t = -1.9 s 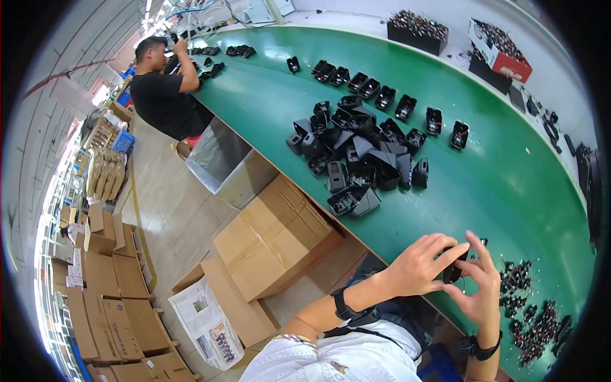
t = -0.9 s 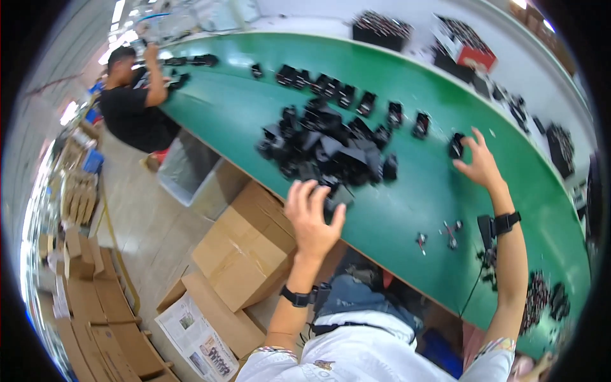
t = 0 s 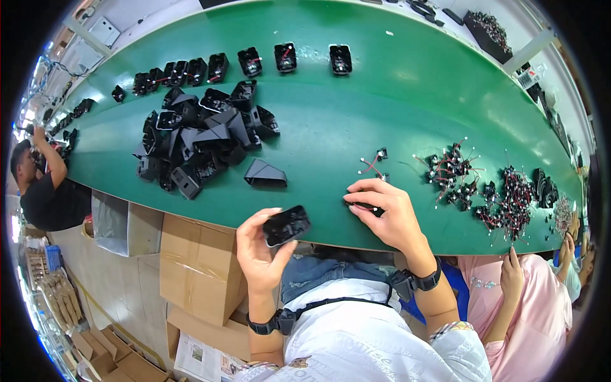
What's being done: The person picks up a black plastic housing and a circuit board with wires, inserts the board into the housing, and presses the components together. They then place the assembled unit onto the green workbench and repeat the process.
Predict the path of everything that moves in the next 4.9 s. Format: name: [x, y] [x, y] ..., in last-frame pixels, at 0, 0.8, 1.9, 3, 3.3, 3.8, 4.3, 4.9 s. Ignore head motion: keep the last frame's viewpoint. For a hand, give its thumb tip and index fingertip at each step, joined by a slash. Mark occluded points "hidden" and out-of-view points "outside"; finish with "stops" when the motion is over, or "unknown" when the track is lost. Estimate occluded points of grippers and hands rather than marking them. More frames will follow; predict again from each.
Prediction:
black plastic housing: [286, 225] [347, 239] [356, 243] [350, 243] [360, 187] [365, 65] [353, 66] [353, 66]
black plastic housing: [265, 174] [265, 174] [265, 174] [265, 174] [265, 174] [266, 171] [303, 185] [334, 189]
small wired circuit board: [355, 203] [357, 249] [353, 258] [345, 250] [359, 197] [365, 71] [353, 72] [353, 72]
left hand: [294, 242]/[265, 213] [332, 236]/[352, 202] [340, 250]/[356, 214] [332, 240]/[342, 190] [325, 218]/[301, 175] [288, 184]/[263, 155] [307, 204]/[296, 159] [342, 214]/[325, 163]
right hand: [355, 207]/[350, 196] [367, 249]/[372, 243] [355, 257]/[362, 261] [351, 265]/[360, 225] [361, 200]/[354, 143] [358, 79]/[357, 44] [390, 161]/[386, 155] [392, 163]/[390, 156]

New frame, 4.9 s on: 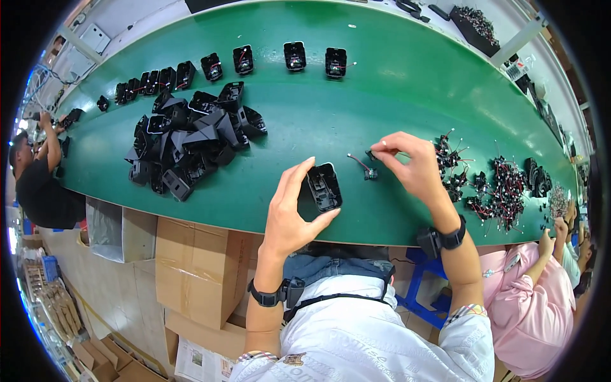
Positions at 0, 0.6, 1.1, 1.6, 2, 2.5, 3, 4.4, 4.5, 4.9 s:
black plastic housing: [324, 187] [345, 210] [347, 216] [349, 203] [373, 72] [361, 65] [354, 66] [334, 65] stops
black plastic housing: [251, 121] [251, 121] [251, 121] [251, 121] [244, 126] [277, 126] [311, 164] [346, 217] [347, 221] [348, 223]
small wired circuit board: [371, 155] [350, 226] [346, 226] [347, 209] hidden hidden hidden hidden hidden hidden
small wired circuit board: [370, 174] [370, 174] [370, 174] [370, 174] [370, 174] [370, 174] [370, 174] [354, 233] [352, 239] [353, 239]
left hand: [331, 210]/[311, 160] [351, 235]/[338, 175] [352, 244]/[343, 184] [351, 222]/[342, 171] [264, 129]/[237, 103] [280, 142]/[264, 122] [327, 184]/[290, 160] [363, 235]/[344, 183] [364, 243]/[343, 185] [362, 249]/[349, 191]
right hand: [379, 157]/[376, 150] [358, 228]/[362, 228] [350, 230]/[358, 230] [350, 229]/[357, 170] [362, 89]/[369, 57] [348, 82]/[359, 50] [351, 81]/[352, 47] [361, 238]/[363, 234] [360, 242]/[361, 238] [362, 243]/[363, 237]

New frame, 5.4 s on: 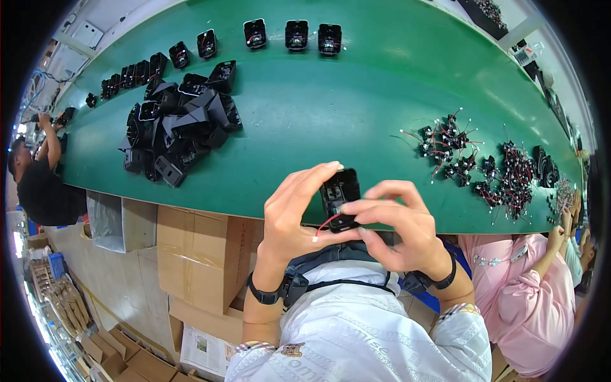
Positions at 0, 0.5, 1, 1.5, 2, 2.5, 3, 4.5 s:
black plastic housing: [341, 200] [346, 134] [365, 32] stops
black plastic housing: [221, 75] [221, 75] [226, 74] [327, 151] [344, 161] [355, 163] [361, 182] [367, 44]
small wired circuit board: [339, 210] [353, 143] hidden hidden hidden hidden hidden hidden
small wired circuit board: hidden hidden hidden [430, 139] [401, 165] [374, 183] [364, 197] hidden
left hand: [360, 225]/[337, 167] [348, 170]/[311, 116] [239, 81]/[211, 67] [303, 161]/[324, 126] [355, 189]/[327, 141] [360, 188]/[341, 135] [361, 210]/[360, 149] [355, 58]/[365, 28]
right hand: [367, 226]/[363, 217] [355, 157]/[347, 98] [355, 50]/[363, 19] [424, 142]/[424, 130] [409, 170]/[410, 164] [382, 184]/[387, 181] [377, 200]/[375, 196] [424, 213]/[430, 196]

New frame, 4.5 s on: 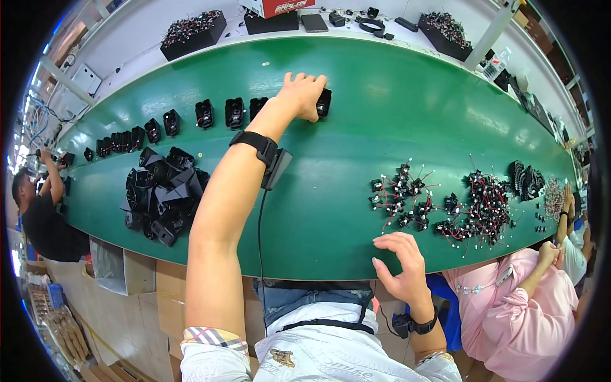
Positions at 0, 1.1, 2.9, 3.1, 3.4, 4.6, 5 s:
black plastic housing: [322, 102] [276, 134] stops
black plastic housing: hidden hidden [258, 259] [294, 269] [295, 266] [294, 290] [301, 283]
small wired circuit board: hidden hidden [333, 245] [331, 247] [331, 244] [316, 300] [321, 294]
left hand: [312, 118]/[320, 86] [195, 210]/[173, 189] [265, 264]/[267, 256] [285, 278]/[296, 268] [307, 285]/[293, 250] [304, 301]/[324, 272] [310, 281]/[327, 260]
right hand: [377, 261]/[380, 246] [371, 197]/[376, 186] [339, 248]/[340, 245] [338, 250]/[338, 247] [337, 250]/[336, 246] [334, 309]/[329, 302] [334, 293]/[331, 290]

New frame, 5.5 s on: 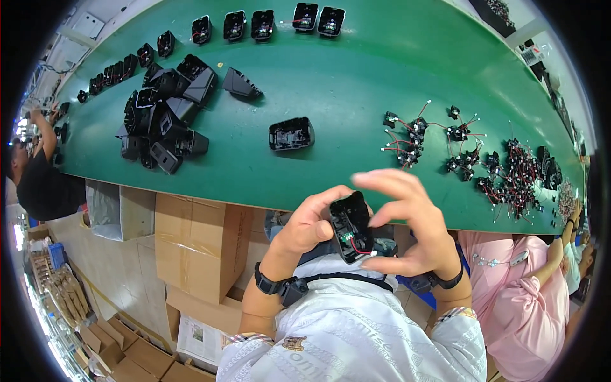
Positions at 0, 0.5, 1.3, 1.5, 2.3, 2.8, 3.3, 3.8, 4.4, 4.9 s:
black plastic housing: [350, 226] [371, 28] [331, 21] stops
black plastic housing: [291, 135] [290, 136] [292, 149] [293, 148] [288, 150] [326, 194] [312, 227] [304, 213] [316, 225] [326, 224]
small wired circuit board: [349, 236] [364, 40] hidden hidden hidden hidden hidden hidden hidden hidden
small wired circuit board: [390, 119] [390, 119] [390, 119] [387, 120] [373, 123] [350, 205] [343, 231] [334, 228] [326, 237] [335, 242]
left hand: [321, 230]/[360, 192] [308, 145]/[273, 100] [314, 162]/[310, 129] [316, 159]/[296, 113] [309, 161]/[281, 119] [339, 218]/[320, 152] [302, 269]/[333, 178] [254, 186]/[329, 201] [270, 202]/[330, 206] [304, 211]/[336, 207]
right hand: [363, 254]/[374, 223] [362, 55]/[369, 27] [392, 128]/[398, 104] [398, 144]/[396, 109] [375, 135]/[376, 127] [356, 213]/[360, 202] [349, 238]/[355, 229] [338, 236]/[342, 226] [331, 243]/[336, 234] [340, 237]/[343, 231]

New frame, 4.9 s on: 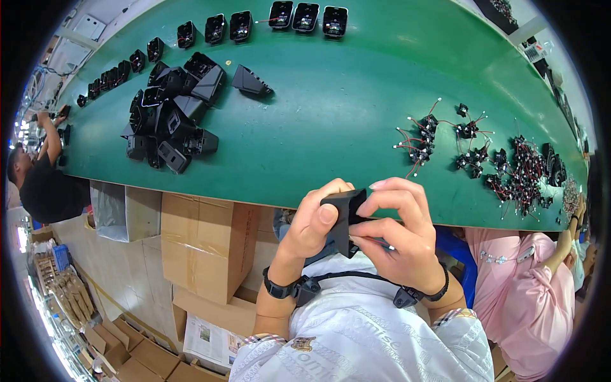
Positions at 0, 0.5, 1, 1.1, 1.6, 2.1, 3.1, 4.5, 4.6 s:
black plastic housing: [344, 221] [349, 184] [370, 22] [361, 23] [349, 13] stops
black plastic housing: [251, 82] [251, 82] [252, 88] [255, 92] [293, 120] [291, 126] [356, 183] [367, 202] [362, 202]
small wired circuit board: [351, 239] [347, 196] hidden hidden hidden hidden hidden hidden hidden
small wired circuit board: hidden hidden hidden hidden hidden [427, 108] [386, 190] [369, 214] [368, 216]
left hand: [322, 207]/[350, 203] [303, 161]/[346, 145] [270, 100]/[247, 68] [274, 107]/[254, 80] [301, 141]/[287, 125] [299, 144]/[290, 107] [368, 211]/[341, 143] [372, 229]/[361, 161] [369, 231]/[359, 159]
right hand: [355, 234]/[360, 227] [364, 212]/[364, 170] [366, 43]/[365, 7] [359, 44]/[356, 8] [417, 113]/[411, 92] [433, 113]/[437, 110] [390, 199]/[398, 190] [370, 216]/[384, 212] [374, 218]/[382, 213]

